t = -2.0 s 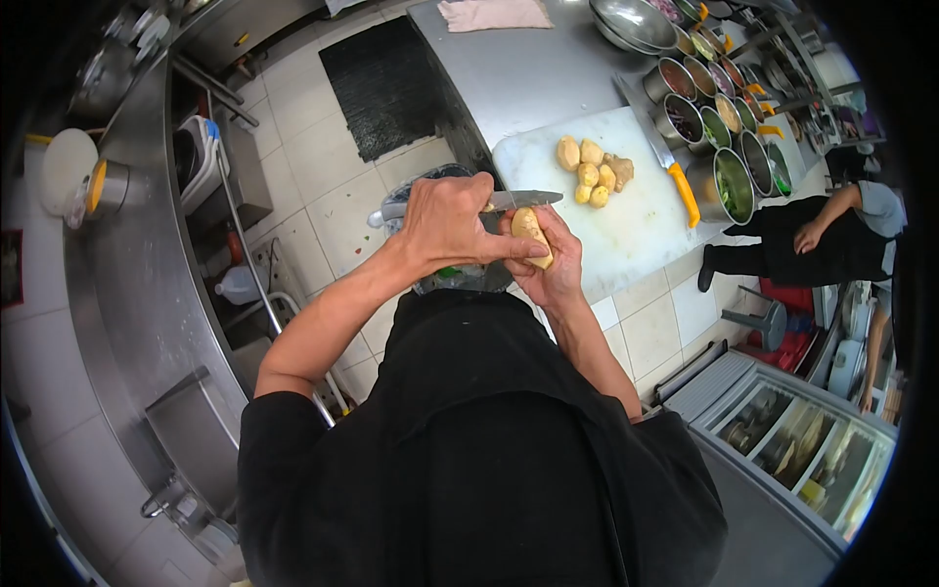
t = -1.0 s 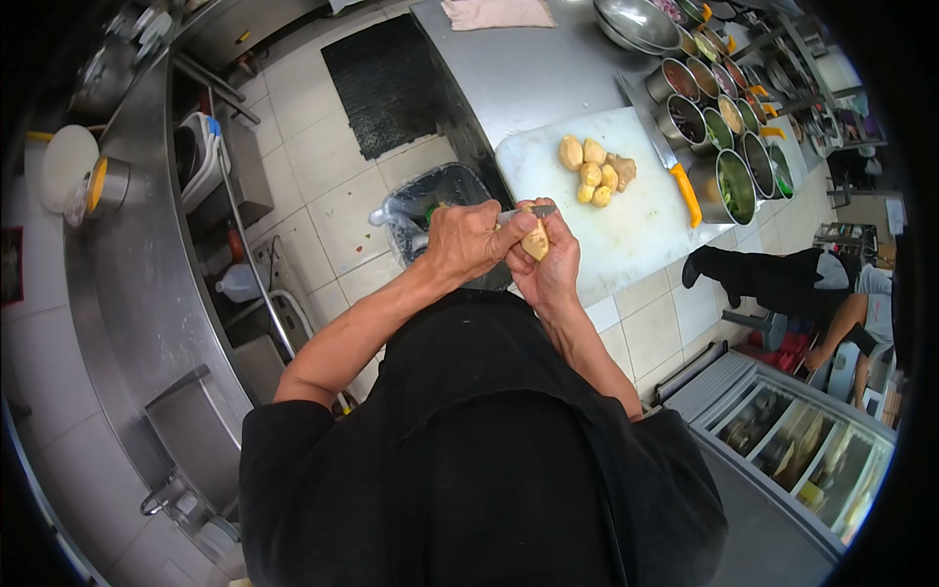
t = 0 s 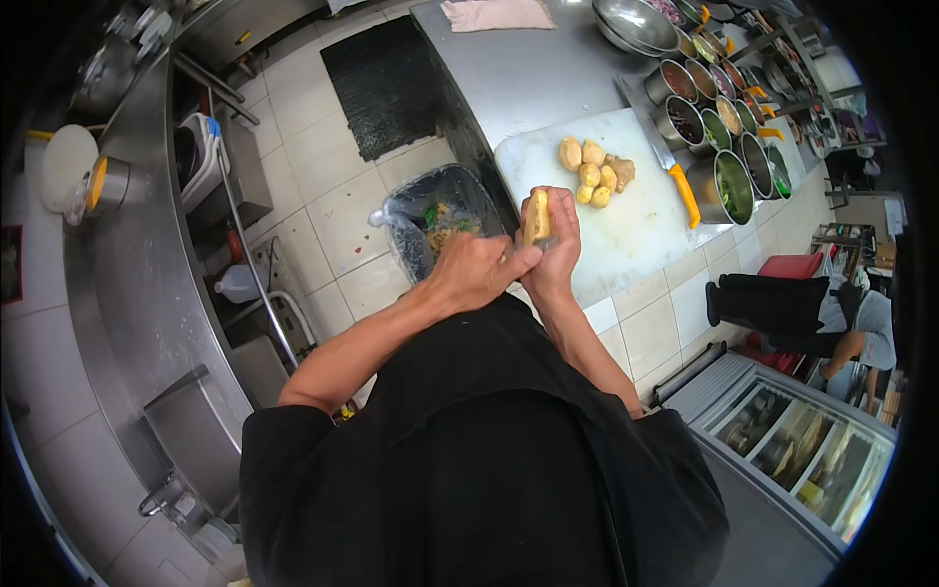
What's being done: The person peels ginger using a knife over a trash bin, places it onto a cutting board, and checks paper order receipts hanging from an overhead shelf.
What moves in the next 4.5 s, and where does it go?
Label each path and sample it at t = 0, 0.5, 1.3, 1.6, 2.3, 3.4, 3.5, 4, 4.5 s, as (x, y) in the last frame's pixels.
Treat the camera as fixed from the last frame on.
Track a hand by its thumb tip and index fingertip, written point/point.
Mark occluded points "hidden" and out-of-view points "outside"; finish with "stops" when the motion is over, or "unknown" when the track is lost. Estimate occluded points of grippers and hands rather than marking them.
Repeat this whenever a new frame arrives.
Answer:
small paring knife: (518, 242) (492, 206) (510, 225) (510, 214) (512, 223) (543, 241) (554, 245) (481, 224) (493, 226)
small elongated ginger piece: (538, 217) (533, 225) (535, 230) (535, 226) (533, 220) (553, 217) (559, 215) (599, 206) (623, 201)
left hand: (535, 259)/(490, 267) (516, 222)/(478, 244) (547, 274)/(491, 234) (551, 261)/(502, 211) (547, 252)/(494, 242) (566, 247)/(524, 258) (570, 251)/(531, 272) (471, 217)/(467, 266) (484, 216)/(482, 266)
right hand: (555, 193)/(542, 196) (550, 193)/(531, 198) (546, 200)/(545, 216) (547, 198)/(547, 211) (546, 190)/(544, 207) (562, 192)/(560, 204) (566, 188)/(560, 199) (657, 171)/(651, 174) (631, 167)/(641, 176)

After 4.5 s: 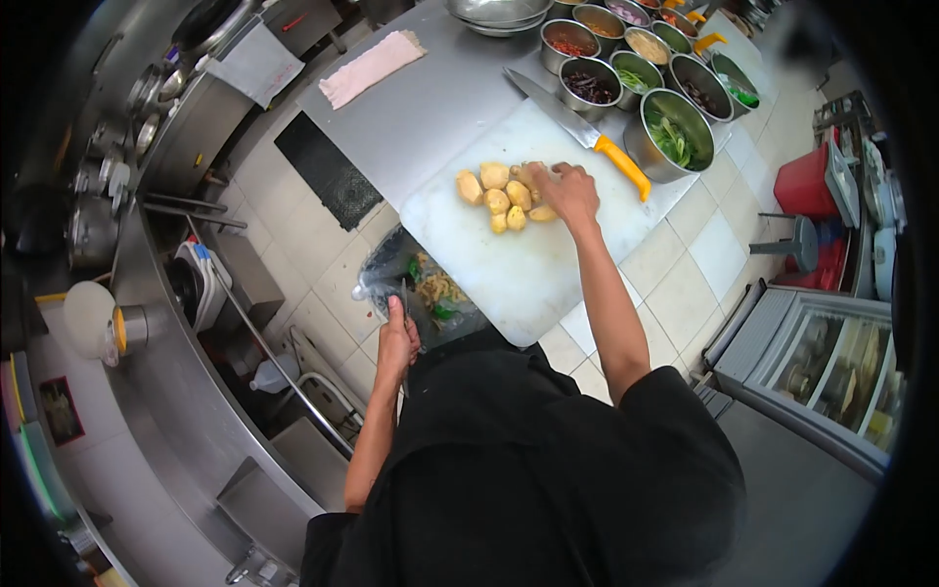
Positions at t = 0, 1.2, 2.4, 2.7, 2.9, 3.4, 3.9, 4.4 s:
small paring knife: (403, 301) (375, 308) (380, 311) (392, 308) (395, 317) (370, 304) (351, 294) (367, 301)
large knobby ginger piece: (531, 178) (430, 298) (395, 327) (408, 316) (403, 307) (405, 291) (403, 289) (380, 323)
left hand: (390, 297)/(407, 340) (390, 321)/(384, 333) (392, 341)/(393, 316) (393, 316)/(403, 332) (384, 320)/(399, 346) (349, 297)/(375, 340) (355, 295)/(365, 328) (400, 342)/(375, 314)
right hand: (535, 171)/(559, 171) (446, 261)/(420, 273) (402, 296)/(384, 297) (415, 277)/(401, 276) (416, 263)/(398, 271) (421, 258)/(398, 266) (414, 256)/(393, 274) (388, 289)/(380, 286)

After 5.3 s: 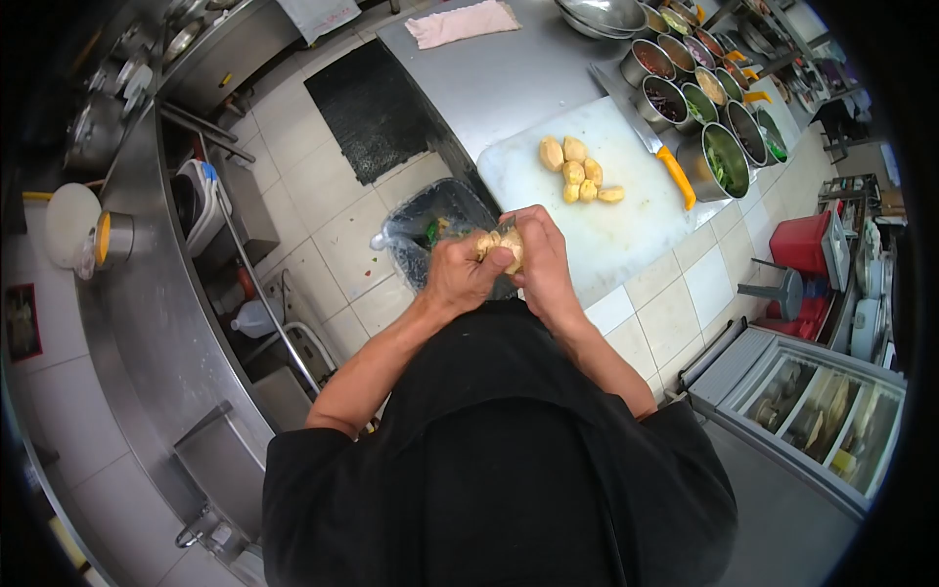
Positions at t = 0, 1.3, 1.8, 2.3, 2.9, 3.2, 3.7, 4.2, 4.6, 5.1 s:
small paring knife: (487, 236) (511, 231) (503, 241) (490, 247) (497, 243) (498, 259) (514, 264) (474, 240) (503, 230) (503, 236)
large knobby ginger piece: (508, 247) (538, 258) (531, 258) (530, 255) (526, 259) (519, 259) (534, 230) (534, 240) (530, 254) (532, 255)
left hand: (510, 251)/(489, 260) (550, 288)/(483, 249) (532, 272)/(512, 256) (528, 284)/(480, 262) (536, 280)/(474, 263) (528, 281)/(482, 272) (518, 270)/(496, 299) (496, 248)/(465, 277) (539, 296)/(475, 251) (535, 292)/(476, 256)
right hand: (524, 213)/(509, 223) (551, 222)/(543, 238) (548, 224)/(540, 236) (534, 216)/(529, 232) (543, 229)/(536, 243) (529, 229)/(520, 244) (552, 205)/(529, 211) (545, 205)/(525, 221) (537, 221)/(522, 232) (539, 220)/(523, 229)

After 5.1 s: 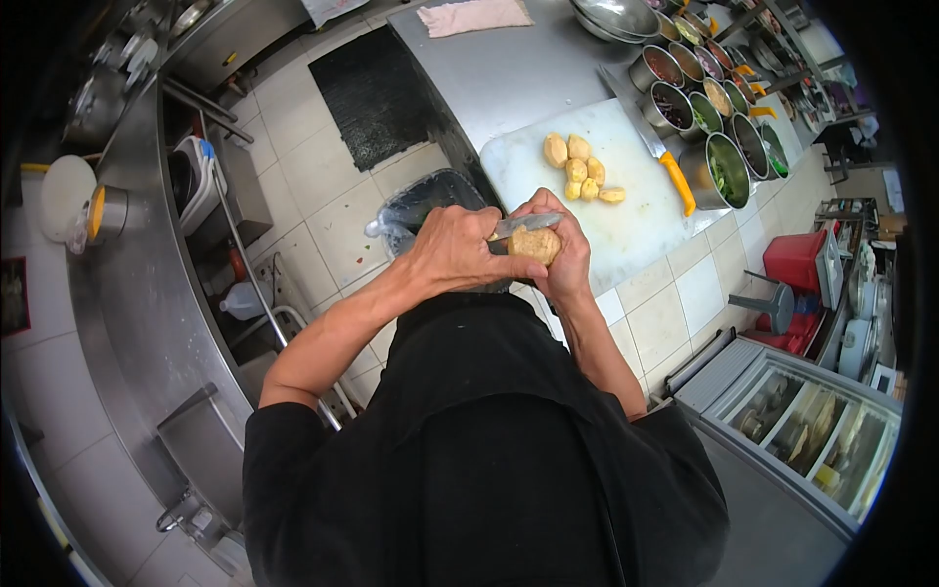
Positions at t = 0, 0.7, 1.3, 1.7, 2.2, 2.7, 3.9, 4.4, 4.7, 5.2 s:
small paring knife: (506, 226) (501, 227) (497, 235) (490, 222) (496, 227) (479, 219) (503, 228) (503, 230) stops
large knobby ginger piece: (534, 247) (533, 232) (529, 231) (521, 219) (514, 215) (531, 221) (522, 254) (527, 244) (532, 234) (529, 228)
left hand: (535, 284)/(477, 245) (526, 244)/(477, 243) (527, 249)/(479, 256) (527, 245)/(472, 245) (524, 233)/(482, 244) (467, 205)/(466, 258) (529, 290)/(470, 246) (535, 274)/(474, 246) (536, 260)/(480, 254) (532, 250)/(489, 258)
right hand: (544, 213)/(526, 220) (553, 203)/(537, 212) (549, 199)/(530, 213) (553, 195)/(516, 191) (544, 195)/(512, 202) (567, 184)/(529, 202) (528, 205)/(522, 227) (542, 199)/(537, 214) (555, 194)/(538, 207) (556, 206)/(522, 216)

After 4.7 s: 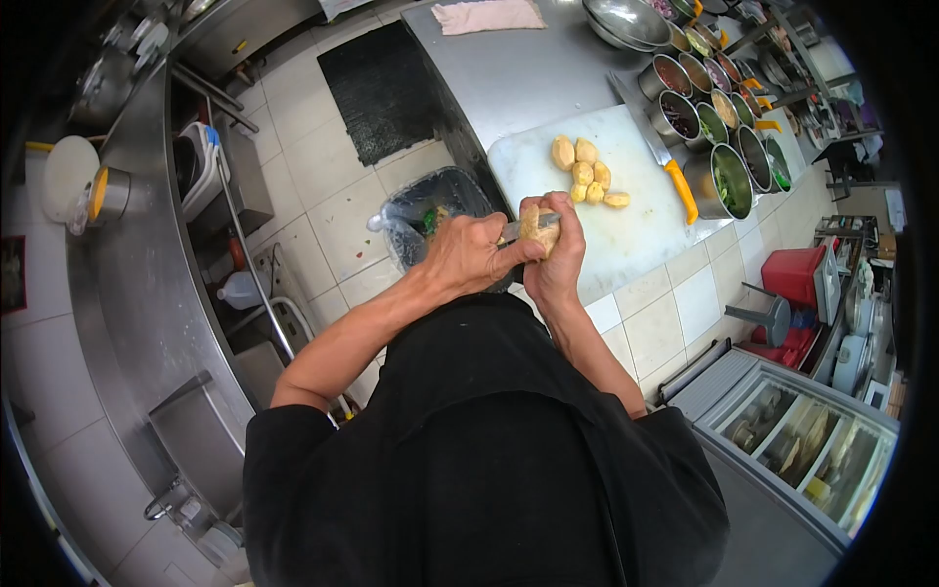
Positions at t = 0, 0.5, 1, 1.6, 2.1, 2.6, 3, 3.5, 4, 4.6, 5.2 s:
small paring knife: (511, 230) (509, 233) (515, 243) (494, 222) (515, 226) (512, 235) (510, 243) (498, 245) (509, 227) stops
large knobby ginger piece: (540, 232) (537, 226) (535, 224) (535, 241) (535, 248) (535, 245) (532, 242) (539, 238) (533, 255) (534, 250) (530, 234)
left hand: (543, 257)/(486, 249) (539, 248)/(495, 254) (534, 247)/(502, 265) (532, 264)/(468, 247) (547, 285)/(485, 242) (541, 264)/(483, 252) (538, 266)/(486, 260) (490, 238)/(478, 288) (546, 289)/(482, 246) (544, 265)/(482, 249) (538, 265)/(480, 245)
right hand: (564, 194)/(547, 206) (565, 206)/(530, 213) (565, 203)/(539, 211) (549, 201)/(535, 213) (549, 213)/(537, 228) (548, 212)/(544, 227) (547, 212)/(542, 226) (558, 212)/(535, 221) (553, 227)/(532, 231) (548, 225)/(532, 233) (546, 205)/(530, 218)

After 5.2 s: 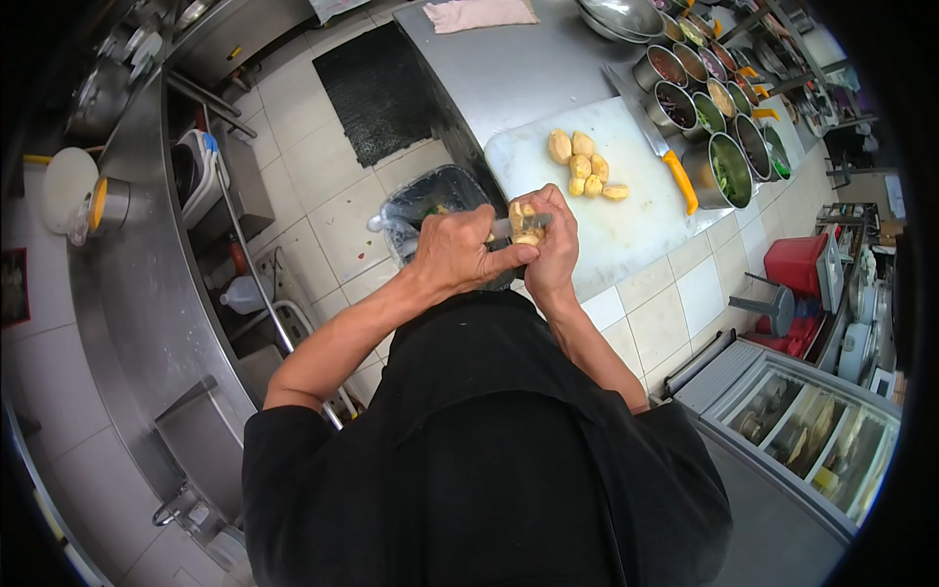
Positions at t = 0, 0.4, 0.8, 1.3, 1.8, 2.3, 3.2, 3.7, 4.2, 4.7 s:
small paring knife: (502, 227) (492, 235) (487, 216) (504, 218) (508, 234) (486, 219) (496, 233) (492, 240) (486, 225) (485, 219)
large knobby ginger piece: (527, 227) (535, 211) (524, 225) (524, 227) (534, 217) (528, 237) (520, 257) (520, 258) (519, 240) (515, 237)
left hand: (536, 258)/(478, 241) (484, 227)/(476, 274) (529, 257)/(465, 240) (543, 260)/(476, 233) (508, 241)/(476, 278) (529, 272)/(462, 244) (516, 291)/(462, 248) (508, 285)/(469, 253) (516, 250)/(464, 241) (520, 266)/(458, 232)
right hand: (542, 198)/(527, 211) (546, 183)/(528, 192) (533, 194)/(515, 198) (538, 199)/(533, 210) (549, 186)/(527, 198) (541, 209)/(531, 215) (539, 220)/(517, 235) (529, 222)/(514, 236) (533, 207)/(517, 214) (531, 208)/(513, 215)

